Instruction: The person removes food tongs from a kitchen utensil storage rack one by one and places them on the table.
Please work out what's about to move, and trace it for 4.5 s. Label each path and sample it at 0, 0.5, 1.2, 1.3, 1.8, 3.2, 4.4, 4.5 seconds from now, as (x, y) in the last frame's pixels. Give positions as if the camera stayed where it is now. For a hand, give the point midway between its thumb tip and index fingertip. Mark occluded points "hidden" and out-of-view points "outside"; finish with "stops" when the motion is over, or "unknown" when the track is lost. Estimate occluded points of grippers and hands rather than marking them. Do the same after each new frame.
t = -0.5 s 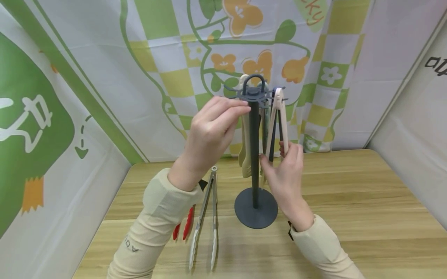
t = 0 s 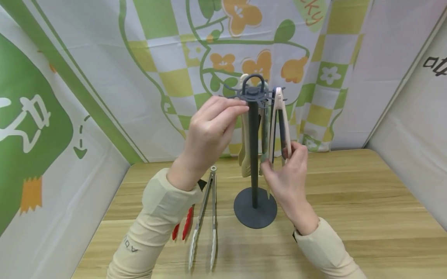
beige plastic tongs: (279, 137) (282, 136) (292, 132) (296, 133) (300, 138) (320, 157) (324, 173) (324, 175)
right hand: (271, 153) (277, 148) (286, 145) (288, 145) (296, 146) (313, 153) (314, 168) (314, 171)

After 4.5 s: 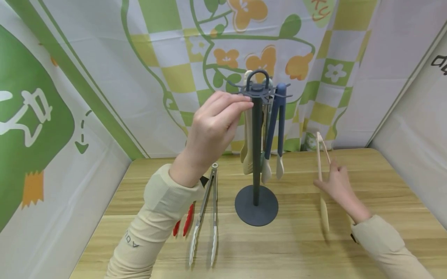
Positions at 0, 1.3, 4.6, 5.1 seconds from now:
beige plastic tongs: (326, 174) (326, 192) (327, 205) (329, 202)
right hand: (316, 170) (315, 182) (306, 185) (298, 176)

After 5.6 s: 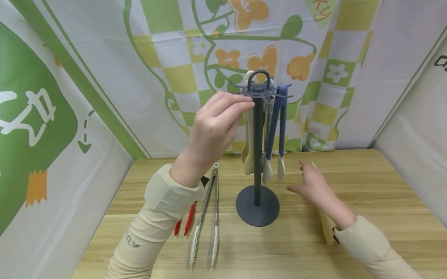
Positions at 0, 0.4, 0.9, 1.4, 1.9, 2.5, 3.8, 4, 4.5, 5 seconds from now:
blue tongs with gray tips: (277, 133) (277, 133) (277, 133) (277, 133) (277, 133) (282, 134) (293, 133) (294, 131) (299, 129) (303, 130)
right hand: (286, 172) (278, 169) (271, 161) (268, 159) (267, 160) (274, 160) (287, 154) (288, 154) (291, 152) (295, 155)

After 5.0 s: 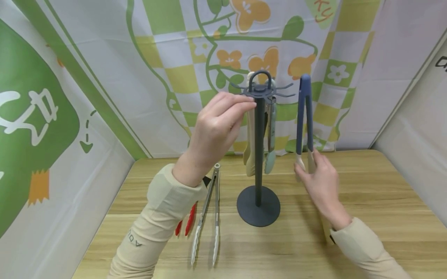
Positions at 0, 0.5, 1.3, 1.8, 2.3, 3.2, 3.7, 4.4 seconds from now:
blue tongs with gray tips: (305, 130) (312, 138) (320, 144) (326, 145) (334, 149) (342, 154) (349, 161) (355, 176)
right hand: (296, 156) (304, 162) (313, 168) (319, 168) (325, 170) (335, 175) (342, 180) (350, 191)

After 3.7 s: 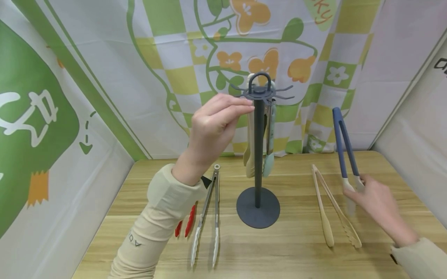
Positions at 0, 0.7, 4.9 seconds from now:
blue tongs with gray tips: (349, 163) (355, 177) hidden
right hand: (341, 182) (349, 192) unknown

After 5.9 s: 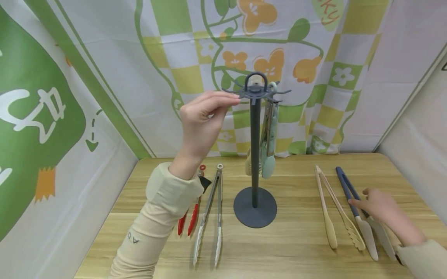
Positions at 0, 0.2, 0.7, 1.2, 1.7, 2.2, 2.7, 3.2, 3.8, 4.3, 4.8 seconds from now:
mint green and steel tongs: (270, 134) (270, 134) (270, 134) (270, 134) (270, 134) (270, 134) (270, 134) (275, 137) (276, 139) (279, 140) (282, 136)

